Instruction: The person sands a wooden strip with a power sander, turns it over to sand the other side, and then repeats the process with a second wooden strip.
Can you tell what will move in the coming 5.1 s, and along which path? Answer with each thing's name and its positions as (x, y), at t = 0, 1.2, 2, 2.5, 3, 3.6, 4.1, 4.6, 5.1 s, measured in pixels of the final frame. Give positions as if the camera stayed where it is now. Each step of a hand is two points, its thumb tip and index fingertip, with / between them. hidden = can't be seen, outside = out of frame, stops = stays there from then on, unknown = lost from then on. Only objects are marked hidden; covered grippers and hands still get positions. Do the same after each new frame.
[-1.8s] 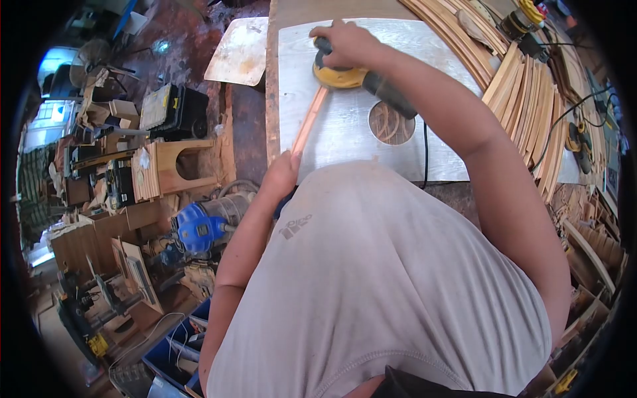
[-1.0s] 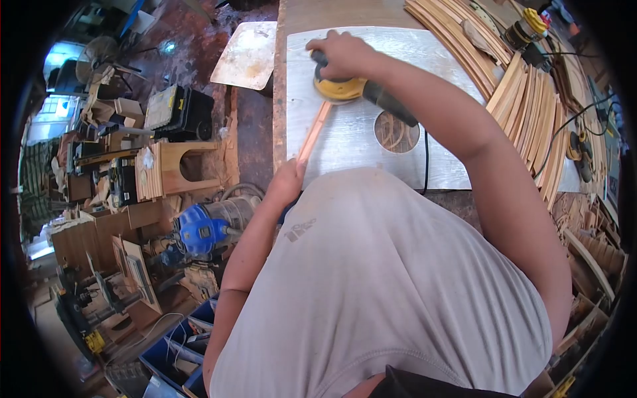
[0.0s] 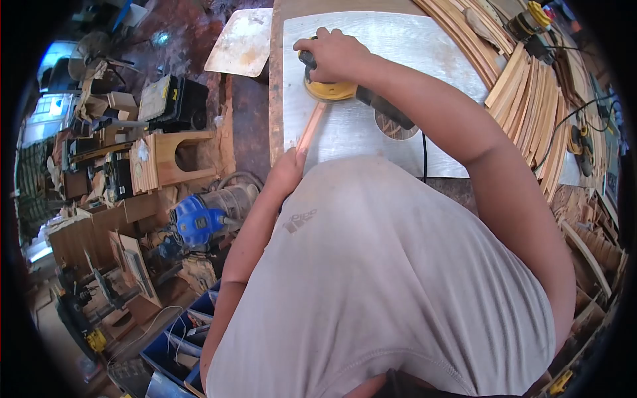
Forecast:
yellow and black orbital sander: (336, 87) (359, 57) (335, 85) (332, 90) (345, 54) (340, 66) (344, 59) (344, 57) (349, 52)
pair of thin wooden strips: (317, 117) (313, 110) (310, 116) (307, 116) (309, 112) stops
left hand: (303, 144)/(298, 155) (294, 146)/(287, 158) (298, 143)/(293, 155) (297, 143)/(291, 153) (292, 150)/(287, 159) (289, 149)/(285, 156) stops
right hand: (317, 67)/(298, 44) (341, 38)/(326, 14) (318, 67)/(296, 43) (313, 76)/(292, 50) (324, 39)/(310, 13) (322, 48)/(303, 24) (325, 43)/(307, 18) (326, 41)/(308, 17) (331, 39)/(313, 16)

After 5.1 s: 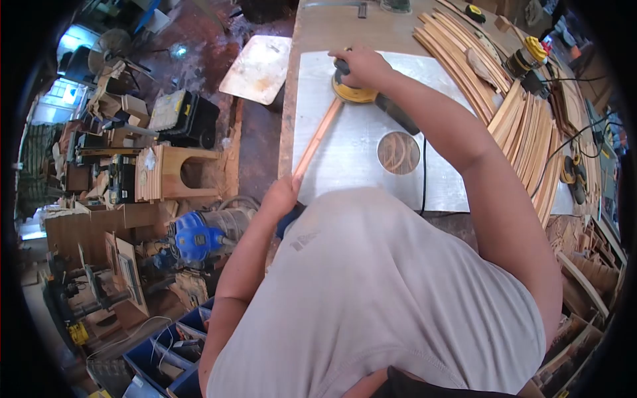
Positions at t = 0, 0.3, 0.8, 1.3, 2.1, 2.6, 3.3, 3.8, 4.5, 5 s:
yellow and black orbital sander: (359, 91) (356, 99) (358, 96) (351, 111) (348, 117) (380, 83) (353, 101) (325, 151) (371, 85) (350, 104)
pair of thin wooden strips: (316, 140) (317, 136) (316, 138) (317, 137) (319, 146) (320, 140) (321, 141) (311, 164) (318, 142) (314, 143)
left hand: (298, 172)/(293, 181) (298, 171)/(292, 179) (298, 170)/(292, 177) (303, 168)/(297, 177) (308, 187)/(297, 184) (305, 184)/(292, 183) (308, 177)/(297, 183) (310, 180)/(299, 185) (302, 184)/(292, 187) (302, 182)/(290, 187)
right hand: (344, 77)/(330, 53) (343, 84)/(326, 61) (340, 83)/(323, 58) (337, 94)/(316, 70) (334, 98)/(316, 73) (365, 64)/(357, 39) (335, 84)/(320, 59) (310, 138)/(286, 116) (357, 67)/(348, 42) (335, 88)/(316, 66)

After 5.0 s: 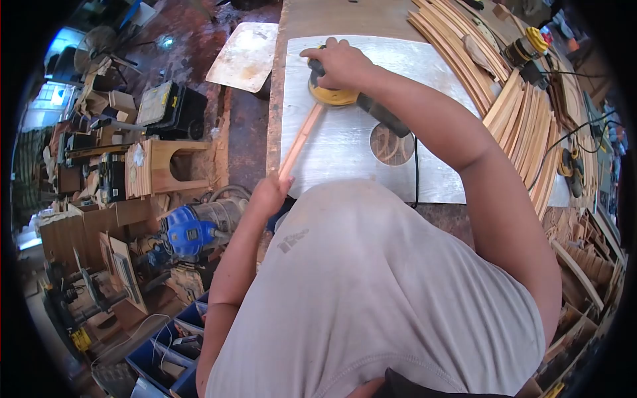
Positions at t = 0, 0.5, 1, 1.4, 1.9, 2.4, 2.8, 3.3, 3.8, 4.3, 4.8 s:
yellow and black orbital sander: (339, 93) (341, 92) (335, 100) (334, 102) (345, 84) (318, 130) (372, 66) (351, 75) (334, 105) (327, 116) (368, 62)
pair of thin wooden strips: (303, 134) (302, 134) (304, 134) (304, 135) (305, 141) (300, 149) (306, 134) (305, 136) (305, 136) (302, 138) (307, 130)
right hand: (323, 76)/(302, 53) (323, 77)/(301, 53) (322, 82)/(299, 58) (318, 87)/(298, 62) (323, 69)/(309, 44) (301, 115)/(279, 90) (353, 44)/(341, 22) (333, 59)/(316, 35) (319, 86)/(296, 63) (311, 101)/(285, 77) (349, 45)/(337, 21)

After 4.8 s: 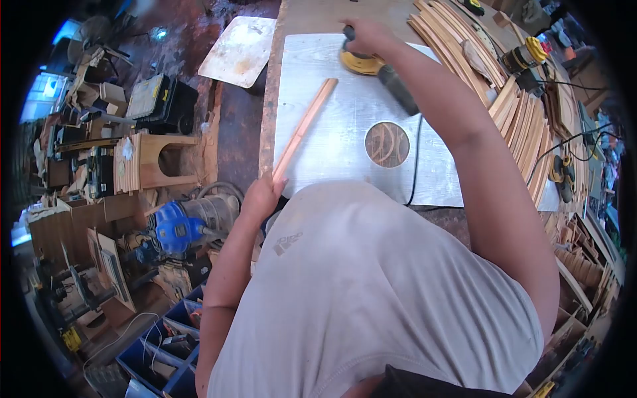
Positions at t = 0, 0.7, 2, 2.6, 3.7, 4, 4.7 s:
yellow and black orbital sander: (367, 63) (400, 86) (399, 93) (380, 93) stops
pair of thin wooden strips: (302, 129) (307, 117) (348, 14) (344, 16) (331, 29) (338, 29) (332, 53)
left hand: (285, 178)/(274, 178) (284, 164)/(277, 161) (313, 96)/(307, 91) (311, 86)/(310, 84) (306, 99)/(307, 101) (309, 100)/(310, 103) (309, 107)/(310, 111)
right hand: (349, 45)/(339, 20) (389, 63)/(388, 40) (386, 75)/(390, 48) (365, 75)/(367, 47) stops

